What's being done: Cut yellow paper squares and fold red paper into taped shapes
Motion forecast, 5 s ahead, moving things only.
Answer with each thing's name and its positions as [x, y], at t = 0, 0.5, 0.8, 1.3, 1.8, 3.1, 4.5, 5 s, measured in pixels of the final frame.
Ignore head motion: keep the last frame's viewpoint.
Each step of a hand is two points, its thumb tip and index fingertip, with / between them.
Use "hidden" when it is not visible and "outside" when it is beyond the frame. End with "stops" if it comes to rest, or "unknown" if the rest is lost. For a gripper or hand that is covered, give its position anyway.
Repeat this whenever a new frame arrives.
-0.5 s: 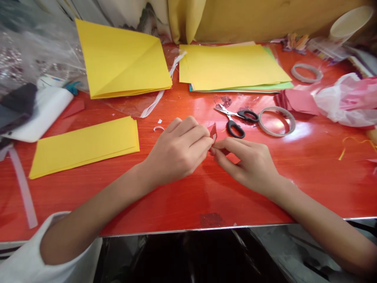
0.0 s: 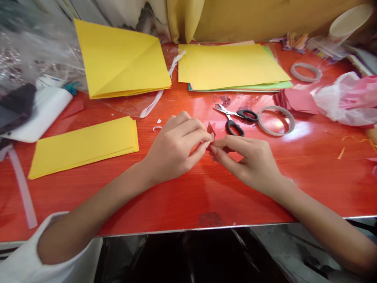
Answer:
left hand: [208, 143]/[210, 144] [210, 142]/[210, 142] [209, 142]/[211, 144] [209, 142]/[210, 145] [209, 144]/[209, 145] [205, 143]/[207, 147] [205, 144]/[206, 148] [206, 144]/[206, 150]

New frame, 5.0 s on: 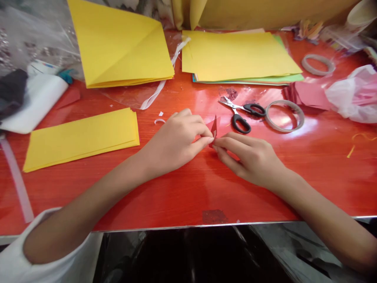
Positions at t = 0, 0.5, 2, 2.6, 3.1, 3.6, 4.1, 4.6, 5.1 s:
left hand: [211, 139]/[211, 145] [209, 138]/[211, 146] [206, 122]/[208, 103] [210, 133]/[210, 133] [213, 138]/[211, 138] [215, 137]/[213, 142] [214, 139]/[212, 143] [212, 138]/[211, 144] [214, 139]/[213, 141]
right hand: [219, 149]/[214, 152] [218, 149]/[214, 151] [216, 140]/[213, 147] [219, 141]/[218, 145] [220, 140]/[223, 145] [220, 139]/[219, 145] stops

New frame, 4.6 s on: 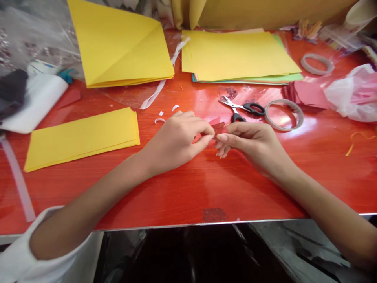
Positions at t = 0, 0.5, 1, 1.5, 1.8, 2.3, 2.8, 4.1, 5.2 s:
left hand: [212, 137]/[211, 143] [214, 138]/[213, 140] [213, 137]/[213, 141] [211, 135]/[214, 141] [214, 136]/[215, 141] [217, 135]/[217, 142] [215, 136]/[217, 143] [215, 139]/[216, 148] [217, 141]/[217, 149]

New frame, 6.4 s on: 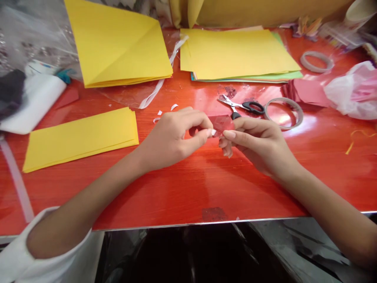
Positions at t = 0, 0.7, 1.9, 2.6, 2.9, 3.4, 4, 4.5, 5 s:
folded red paper piece with tape: [220, 124] [212, 125] [191, 148] [191, 148] [191, 148] [191, 148] [191, 148] [191, 148] hidden
folded red paper diamond: hidden hidden [211, 129] [217, 129] [205, 128] [207, 128] [218, 127] [215, 133] [218, 126]
long white tape backing strip: hidden hidden hidden [216, 130] [206, 130] [206, 128] hidden hidden hidden
left hand: [210, 132]/[211, 140] [202, 108]/[200, 102] [184, 123]/[194, 128] [212, 126]/[215, 127] [201, 118]/[208, 120] [199, 115]/[201, 115] [213, 131]/[218, 129] [211, 130]/[215, 129] [213, 134]/[219, 128]
right hand: [224, 134]/[224, 140] [217, 134]/[216, 143] [206, 141]/[207, 116] [230, 117]/[227, 115] [219, 130]/[215, 128] [215, 139]/[208, 143] [215, 137]/[211, 142] [214, 138]/[216, 146] [218, 135]/[214, 139]

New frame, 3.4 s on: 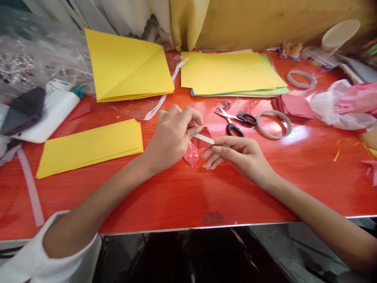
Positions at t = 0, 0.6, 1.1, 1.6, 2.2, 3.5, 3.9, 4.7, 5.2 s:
folded red paper diamond: [204, 138] [214, 138] [212, 143] [214, 136] [215, 139] [215, 143] stops
long white tape backing strip: [204, 138] hidden hidden hidden [210, 135] [211, 140] stops
left hand: [198, 127]/[200, 127] [210, 141]/[215, 139] [209, 140]/[212, 139] [210, 144]/[215, 138] [208, 150]/[215, 144] [210, 151]/[212, 149] [211, 152]/[210, 149] [210, 153]/[209, 152] [212, 149]/[214, 151]
right hand: [212, 148]/[206, 151] [212, 146]/[209, 150] [211, 147]/[214, 154] [215, 144]/[212, 147] [218, 149]/[214, 152] [218, 153]/[215, 155] [219, 154]/[216, 155] [220, 154]/[217, 157] [219, 154]/[218, 158]

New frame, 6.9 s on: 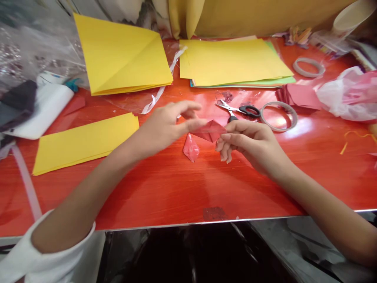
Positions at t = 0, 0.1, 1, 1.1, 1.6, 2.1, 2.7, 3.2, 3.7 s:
folded red paper piece with tape: [191, 149] [191, 149] [191, 149] [191, 149] [191, 149] [203, 139] [204, 140] [207, 142] [202, 141]
folded red paper diamond: [210, 131] [211, 131] [204, 150] [207, 155] [217, 136] [221, 137] [217, 139] [223, 134] [214, 140]
left hand: [199, 120]/[201, 112] [208, 130]/[206, 127] [196, 147]/[195, 131] [199, 151]/[196, 137] [190, 143]/[190, 124] [197, 134]/[193, 133] [208, 145]/[218, 140] [207, 145]/[211, 136] [206, 144]/[213, 128]
right hand: [221, 135]/[223, 144] [223, 133]/[222, 143] [210, 146]/[202, 145] [207, 151]/[204, 156] [219, 134]/[220, 140] [222, 132]/[221, 137] [219, 131]/[217, 137] [219, 129]/[220, 136] [212, 135]/[213, 142]

